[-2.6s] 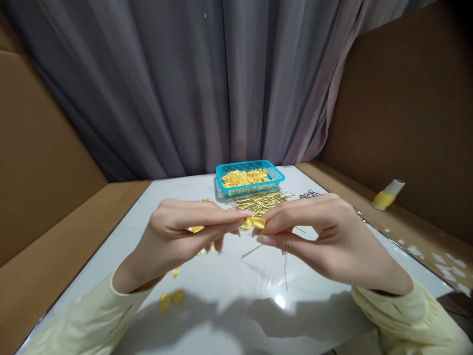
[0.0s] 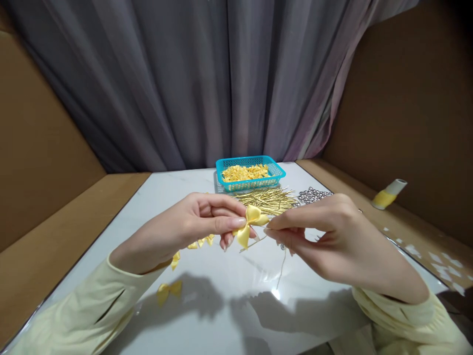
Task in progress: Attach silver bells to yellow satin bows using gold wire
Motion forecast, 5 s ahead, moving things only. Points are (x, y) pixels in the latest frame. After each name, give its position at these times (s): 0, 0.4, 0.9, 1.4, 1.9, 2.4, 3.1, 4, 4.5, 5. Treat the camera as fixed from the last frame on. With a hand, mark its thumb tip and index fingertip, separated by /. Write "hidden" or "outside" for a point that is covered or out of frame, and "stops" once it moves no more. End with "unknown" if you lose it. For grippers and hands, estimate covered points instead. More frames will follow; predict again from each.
yellow satin bow: (249, 222) (243, 222) (240, 225) (243, 227) (240, 225) (240, 227) (248, 224) (245, 212) (255, 219) (257, 217)
thin gold wire: (285, 256) (286, 263) (286, 269) (284, 261) (286, 258) (287, 258) (289, 257) (283, 251) (293, 249) (293, 252)
left hand: (250, 222)/(251, 222) (244, 222)/(246, 218) (242, 225)/(244, 223) (241, 226)/(246, 225) (246, 219)/(246, 220) (250, 221)/(244, 217) (251, 220)/(251, 214) (245, 212)/(251, 211) (250, 221)/(254, 224) (255, 218)/(256, 228)
right hand: (278, 228)/(270, 248) (283, 231)/(270, 247) (276, 231)/(273, 254) (270, 234)/(267, 256) (279, 237)/(272, 255) (279, 237)/(279, 258) (281, 233)/(279, 254) (286, 225)/(283, 258) (284, 227)/(300, 258) (284, 226)/(286, 250)

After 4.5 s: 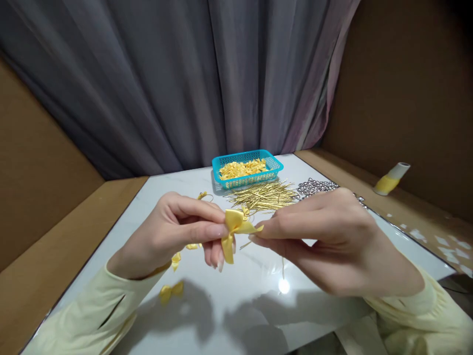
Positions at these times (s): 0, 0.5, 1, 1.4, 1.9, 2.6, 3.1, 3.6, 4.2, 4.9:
yellow satin bow: (235, 228) (236, 226) (236, 225) (234, 225) (231, 224) (182, 267) (197, 252) (211, 282) (211, 283) (213, 279)
thin gold wire: (283, 263) (284, 269) (283, 269) (284, 269) (282, 268) (218, 264) (222, 259) (237, 274) (238, 277) (239, 273)
left hand: (228, 231)/(233, 235) (234, 227)/(236, 239) (233, 229)/(232, 247) (233, 228)/(229, 250) (228, 223)/(231, 232) (180, 255)/(171, 257) (195, 254)/(185, 249) (213, 273)/(212, 259) (209, 281)/(222, 276) (220, 272)/(222, 272)
right hand: (271, 235)/(292, 276) (271, 234)/(274, 265) (270, 236)/(271, 267) (269, 236)/(272, 266) (272, 235)/(272, 269) (248, 260)/(256, 322) (251, 258)/(236, 299) (277, 277)/(312, 312) (278, 276)/(309, 316) (274, 276)/(311, 310)

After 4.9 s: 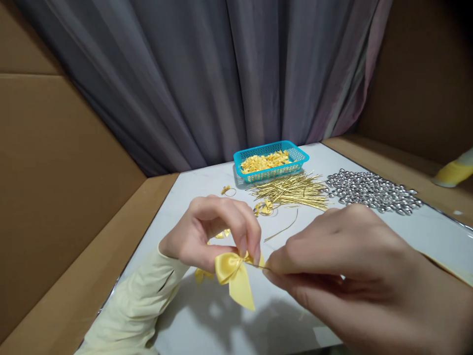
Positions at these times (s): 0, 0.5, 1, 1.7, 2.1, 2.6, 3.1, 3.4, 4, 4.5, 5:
yellow satin bow: (236, 270) (239, 228) (241, 218) (238, 226) (241, 222) (243, 217) (245, 217) (249, 219) (254, 219) (257, 218) (260, 222)
thin gold wire: (260, 266) (285, 285) (285, 276) (273, 267) (275, 266) (276, 263) (281, 266) (283, 270) (288, 270) stops
left hand: (243, 265)/(244, 266) (241, 238)/(242, 231) (238, 219)/(241, 226) (239, 227)/(240, 249) (243, 218)/(245, 240) (240, 214)/(244, 235) (239, 217)/(244, 230) (244, 217)/(247, 233) (245, 229)/(253, 229) (252, 230)/(258, 231) (254, 231)/(258, 231)
right hand: (296, 273)/(335, 313) (260, 242)/(270, 273) (253, 243)/(264, 257) (272, 237)/(267, 266) (277, 231)/(279, 272) (279, 231)/(291, 269) (277, 230)/(285, 267) (276, 233)/(269, 260) (286, 234)/(289, 268) (289, 235)/(313, 270) (287, 233)/(310, 269)

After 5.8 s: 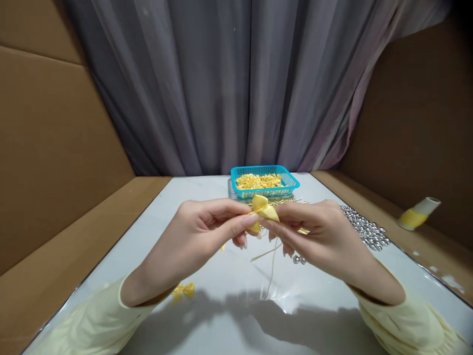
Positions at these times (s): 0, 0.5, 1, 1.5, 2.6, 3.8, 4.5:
yellow satin bow: (261, 210) (262, 212) (261, 217) (261, 217) (262, 216) (267, 207) (273, 202)
thin gold wire: (274, 256) (291, 256) (290, 253) (288, 254) (284, 252) (285, 244) (290, 238)
left hand: (258, 219)/(265, 228) (256, 223)/(263, 236) (258, 229)/(263, 248) (261, 230)/(262, 249) (263, 226)/(265, 245) (248, 208)/(246, 227) (240, 204)/(254, 239)
right hand: (267, 221)/(273, 239) (285, 220)/(294, 247) (290, 224)/(305, 254) (291, 226)/(305, 256) (296, 227)/(277, 238) (292, 213)/(287, 231) (300, 209)/(291, 226)

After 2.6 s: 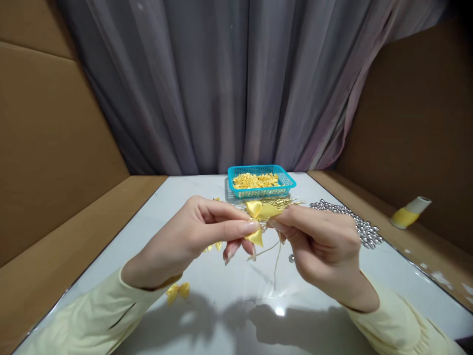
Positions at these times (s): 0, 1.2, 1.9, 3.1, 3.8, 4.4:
yellow satin bow: (257, 217) (263, 208) (268, 203) (267, 203) (267, 203) (260, 207)
thin gold wire: (279, 253) (280, 245) (285, 239) (284, 239) (284, 239) (277, 244)
left hand: (258, 227)/(260, 247) (243, 209)/(240, 228) (235, 205)/(248, 241) (234, 209)/(252, 235) (235, 214)/(252, 238) (253, 210)/(261, 213)
right hand: (292, 228)/(272, 239) (287, 213)/(282, 232) (295, 209)/(286, 227) (293, 209)/(286, 228) (292, 210)/(287, 228) (284, 216)/(278, 235)

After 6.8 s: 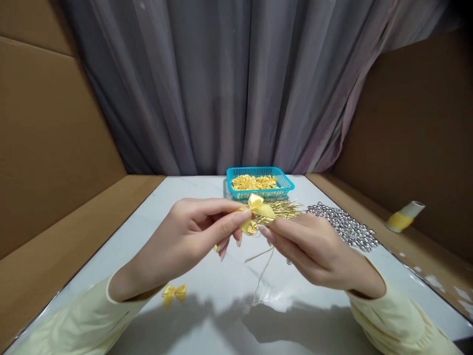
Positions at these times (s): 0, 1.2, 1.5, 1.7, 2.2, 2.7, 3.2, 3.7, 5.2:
yellow satin bow: (256, 208) (262, 240) (258, 244) (256, 257) (259, 288) (256, 288) (258, 308) (251, 320) (257, 244)
thin gold wire: (270, 256) (258, 258) (252, 261) (253, 270) (259, 271) (254, 273) (255, 261) (248, 255) (264, 206)
left hand: (249, 217)/(253, 237) (254, 238)/(244, 259) (253, 245)/(246, 263) (256, 255)/(246, 273) (259, 292)/(237, 305) (258, 293)/(231, 303) (260, 313)/(246, 331) (252, 326)/(239, 345) (259, 247)/(256, 256)
right hand: (270, 237)/(293, 262) (261, 232)/(267, 232) (252, 242)/(273, 253) (251, 250)/(277, 261) (250, 260)/(274, 274) (243, 259)/(270, 277) (245, 230)/(271, 248) (248, 177)/(275, 202) (265, 168)/(258, 170)

